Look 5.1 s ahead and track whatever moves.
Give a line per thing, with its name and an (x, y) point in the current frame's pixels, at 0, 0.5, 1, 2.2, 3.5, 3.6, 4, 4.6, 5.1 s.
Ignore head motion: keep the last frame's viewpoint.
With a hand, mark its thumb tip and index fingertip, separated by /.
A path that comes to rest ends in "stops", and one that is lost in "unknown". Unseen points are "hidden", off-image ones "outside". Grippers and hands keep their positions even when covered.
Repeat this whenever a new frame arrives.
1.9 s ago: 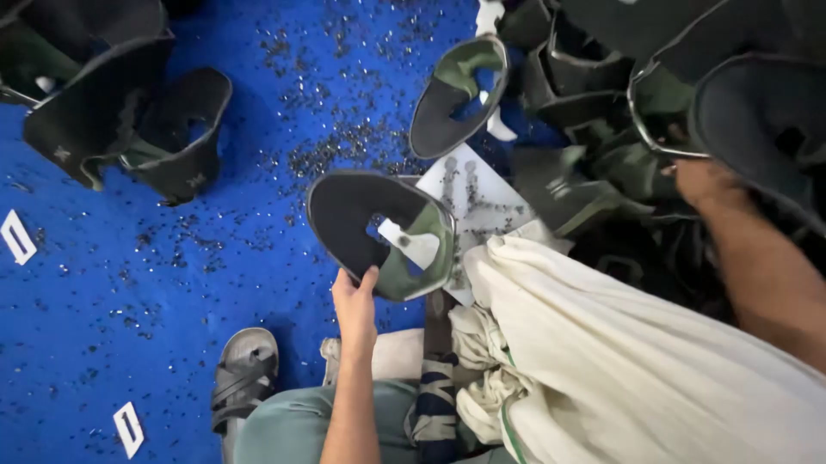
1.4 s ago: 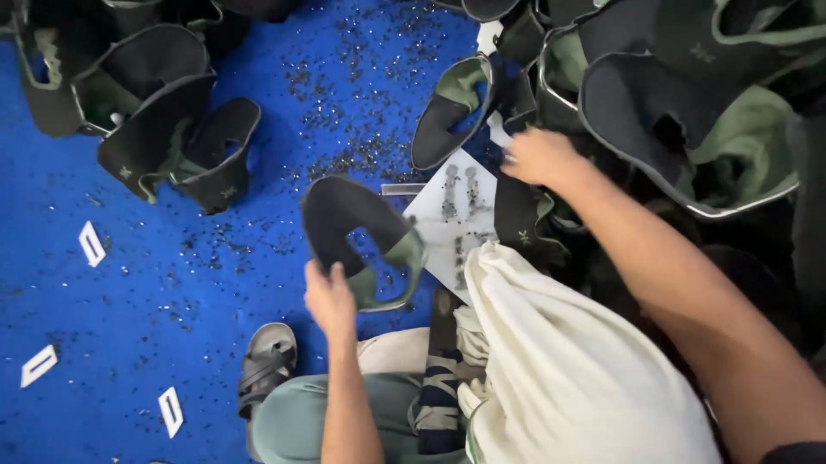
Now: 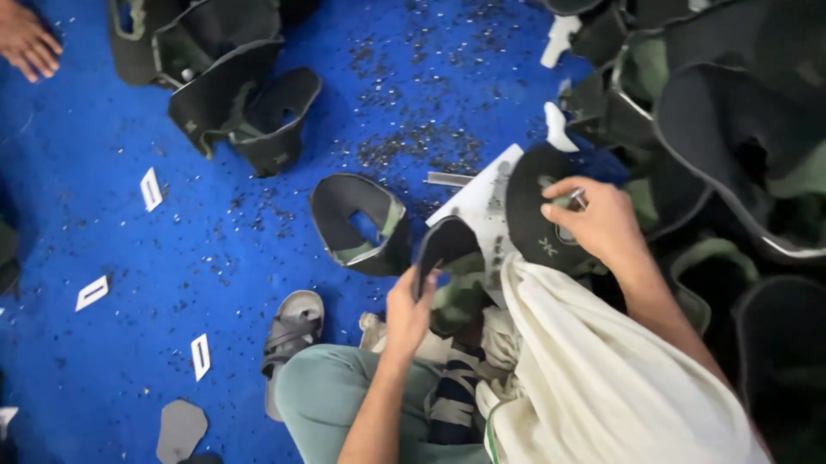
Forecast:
black and green shoe upper: (454, 273) (465, 278) (497, 248) (516, 209) (532, 199) stops
black and green shoe upper: (552, 209) (376, 182) (402, 179) stops
flat metal bar with cloth-wrapped handle: (458, 380) (458, 380) (458, 380) (458, 380) (460, 334) (460, 309) (491, 284) (472, 309) (457, 321)
small metal hole punch: (576, 198) (401, 177) (548, 182) hidden (528, 208) (528, 214) (540, 209) (527, 216) (539, 182)
left hand: (431, 276)/(431, 269) (442, 276)/(444, 271) (461, 239)/(466, 221) (492, 289)/(506, 255) (477, 367)/(441, 312) (483, 355)/(438, 289) (500, 317)/(476, 299) (513, 298)/(490, 281) (502, 299)/(467, 285)
right hand: (544, 212)/(552, 196) (396, 190)/(388, 177) (537, 181)/(529, 187) (542, 238)/(530, 228) (527, 212)/(524, 208) (526, 217)/(518, 209) (534, 214)/(527, 207) (527, 213)/(515, 205) (532, 193)/(529, 196)

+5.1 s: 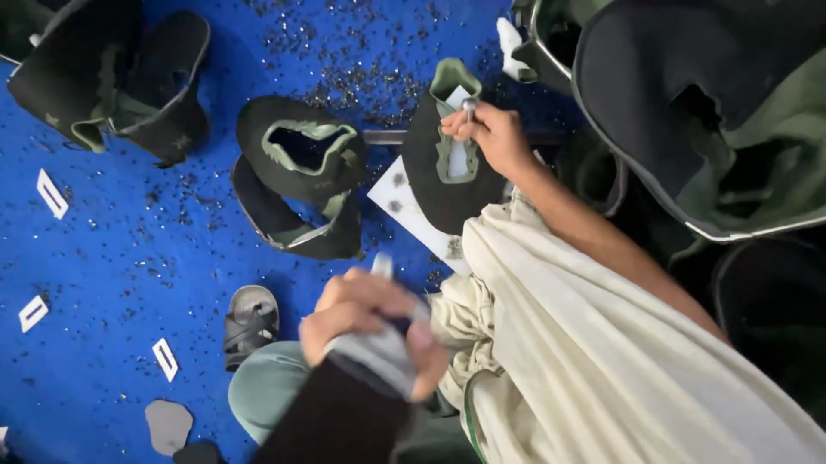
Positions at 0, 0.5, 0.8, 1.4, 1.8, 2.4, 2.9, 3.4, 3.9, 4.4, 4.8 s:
flat metal bar with cloth-wrapped handle: (361, 374) (339, 285) (431, 226) (373, 325) (403, 296) (370, 315) (404, 266) (419, 249) (380, 313) (343, 385) (411, 257)
small metal hole punch: (469, 116) (473, 95) (463, 127) (460, 95) (468, 111) (438, 149) (452, 115) (448, 126) (444, 137) (452, 100) (459, 80)
left hand: (422, 314)/(374, 312) (419, 288)/(380, 282) (442, 252)/(414, 241) (432, 271)/(397, 260) (425, 321)/(389, 298) (419, 327)/(377, 315) (426, 288)/(402, 279) (433, 270)/(409, 267) (427, 264)/(398, 264) (423, 333)/(359, 315) (432, 282)/(406, 275)
right hand: (463, 132)/(460, 136) (468, 93)/(462, 97) (463, 117)/(453, 113) (460, 100)/(453, 100) (466, 94)/(457, 105) (439, 171)/(436, 171) (439, 127)/(431, 130) (441, 161)/(429, 151) (437, 143)/(431, 138) (446, 109)/(441, 111) (450, 84)/(440, 90)

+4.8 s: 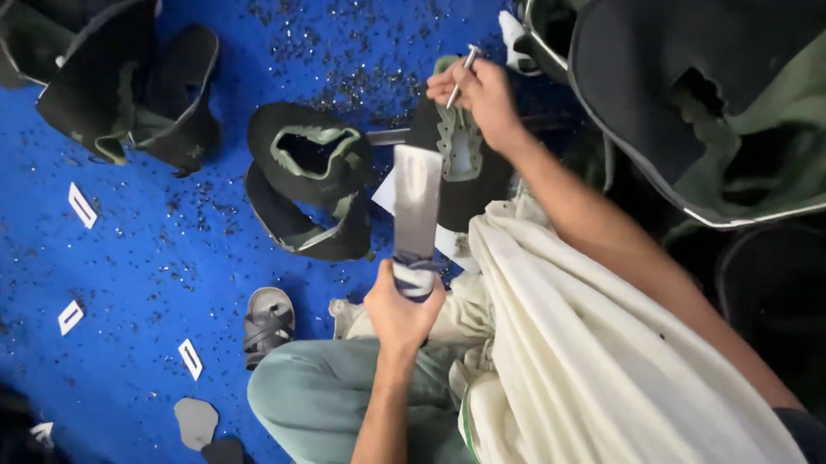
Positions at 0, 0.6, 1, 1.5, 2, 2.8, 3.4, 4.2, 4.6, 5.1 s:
black and green shoe upper: (458, 147) (458, 147) (458, 147) (359, 151) hidden hidden hidden hidden hidden hidden
black and green shoe upper: (310, 152) (310, 152) (310, 152) (310, 152) (333, 125) (459, 118) (462, 146) (460, 133) (462, 133) (482, 117)
black and green shoe upper: (555, 26) (555, 26) (555, 26) (555, 26) (555, 26) (555, 26) (555, 26) (555, 26) (555, 26) outside
flat metal bar with cloth-wrapped handle: (414, 251) (416, 239) (408, 344) stops
small metal hole punch: (462, 76) (469, 98) (505, 81) (489, 98) (473, 126) (498, 108) (536, 136) (501, 158) (477, 163) (502, 134)
left hand: (439, 277)/(413, 270) (439, 271)/(406, 245) (433, 239)/(396, 200) (359, 179)/(338, 152) (360, 195)/(315, 173) (421, 162)/(439, 132) (407, 179)/(388, 134) (435, 200)/(458, 162) (458, 231)/(463, 201) (530, 124)/(533, 73)
right hand: (453, 80)/(444, 86) (457, 100)/(441, 99) (503, 87)/(494, 72) (479, 110)/(467, 103) (464, 143)/(445, 144) (514, 106)/(470, 77) (548, 139)/(543, 122) (518, 159)/(490, 127) (500, 169)/(496, 150) (494, 154)/(496, 139)

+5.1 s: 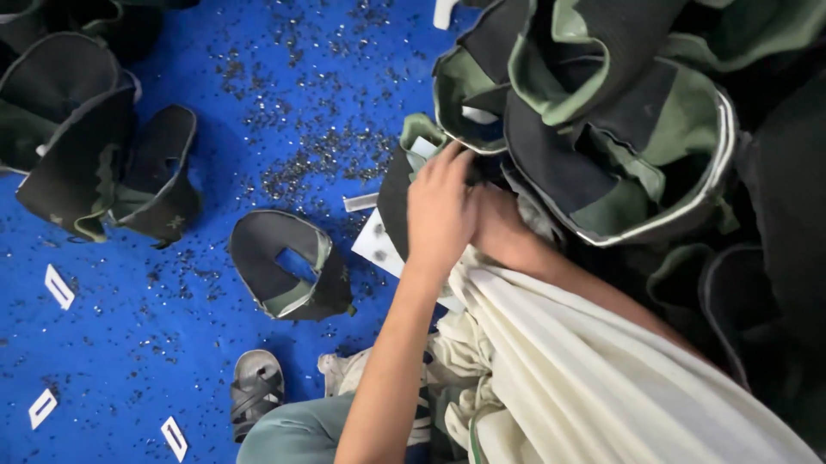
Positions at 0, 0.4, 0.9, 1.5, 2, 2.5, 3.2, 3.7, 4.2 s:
black and green shoe upper: (475, 84) (438, 53) (308, 159) (288, 163) stops
black and green shoe upper: (587, 58) (587, 58) (587, 58) (470, 57) (355, 98) stops
flat metal bar with cloth-wrapped handle: (421, 410) (421, 410) (421, 410) (421, 410) (414, 353) (403, 381) (398, 307) (411, 300) (364, 391)
small metal hole punch: (457, 196) (473, 170) (529, 105) (541, 110) (454, 165) (428, 195) (446, 161) (430, 216) (429, 173)
left hand: (477, 191)/(470, 148) (434, 128)/(428, 117) (313, 220)/(302, 213) (436, 100)/(433, 84) (429, 381)/(394, 335) (430, 409)/(389, 365) (427, 335)/(402, 325) (426, 315)/(406, 310) (412, 332)/(393, 333)
right hand: (453, 215)/(453, 200) (484, 175)/(473, 163) (536, 113)/(531, 101) (535, 115)/(528, 109) (447, 169)/(433, 166) (429, 212)/(429, 209) (438, 172)/(439, 183) (430, 206)/(413, 198) (421, 181)/(421, 182)

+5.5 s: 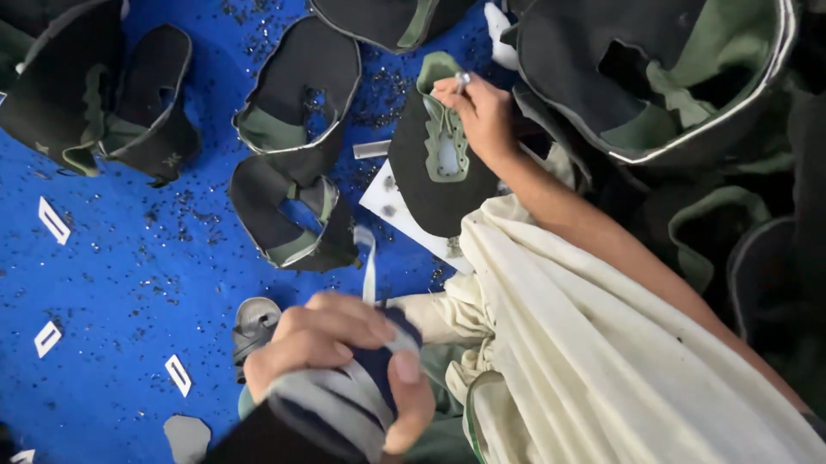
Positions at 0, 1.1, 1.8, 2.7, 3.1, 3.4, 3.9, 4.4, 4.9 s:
black and green shoe upper: (387, 15) (387, 15) (387, 15) (387, 15) (387, 15) (387, 15) (387, 15) (387, 15) (446, 109)
flat metal bar with cloth-wrapped handle: (316, 406) (398, 290) (408, 254) (347, 376) (360, 276) (395, 228) (420, 347) stops
small metal hole punch: (460, 85) (426, 186) (430, 155) (430, 101) (442, 89) (431, 115) (514, 36) (523, 40) (507, 91)
left hand: (407, 352)/(333, 346) (425, 292)/(400, 281) (430, 282)/(403, 268) (402, 297)/(358, 302) (408, 290)/(374, 288) (430, 238)/(399, 230) (413, 206)/(375, 197) outside (405, 200)/(422, 182)
right hand: (449, 92)/(447, 89) (422, 183)/(412, 175) (430, 164)/(418, 157) (422, 109)/(419, 115) (436, 74)/(426, 86) (425, 109)/(415, 103) (523, 16)/(503, 18) (534, 13)/(509, 24) (484, 90)/(482, 92)

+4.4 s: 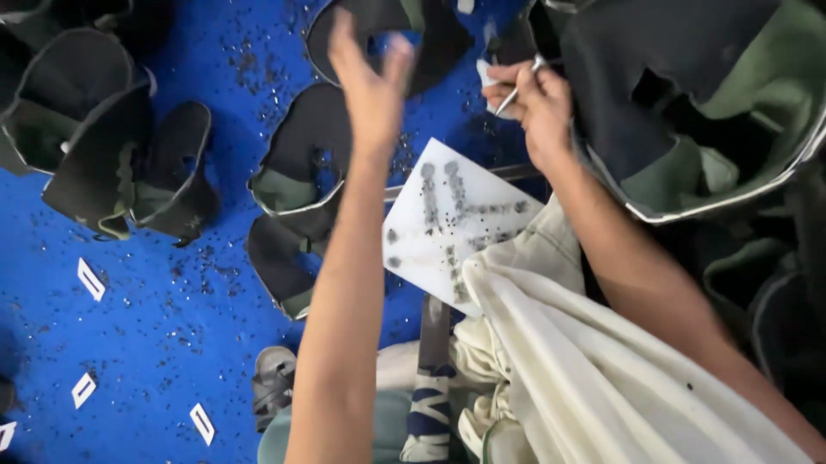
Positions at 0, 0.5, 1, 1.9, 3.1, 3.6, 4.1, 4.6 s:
black and green shoe upper: (394, 41) (445, 158) (406, 131) (441, 209) stops
flat metal bar with cloth-wrapped handle: (431, 380) (431, 380) (431, 380) (445, 363) outside (316, 412) (356, 338) (421, 289)
small metal hole punch: (519, 85) (506, 132) (479, 108) (454, 193) (459, 179) (455, 172) (467, 139) (475, 140)
left hand: (389, 38)/(337, 9) (409, 243)/(425, 226) (373, 165)/(368, 128) (465, 396)/(430, 347) (411, 414)/(361, 406) (422, 365)/(379, 363) (419, 351)/(380, 346) (446, 317)/(418, 301)
right hand: (527, 61)/(504, 71) (484, 132)/(483, 133) (443, 121)/(427, 91) (448, 196)/(443, 194) (452, 188)/(446, 193) (450, 174)/(446, 176) (461, 139)/(457, 143) (460, 141)/(458, 153)

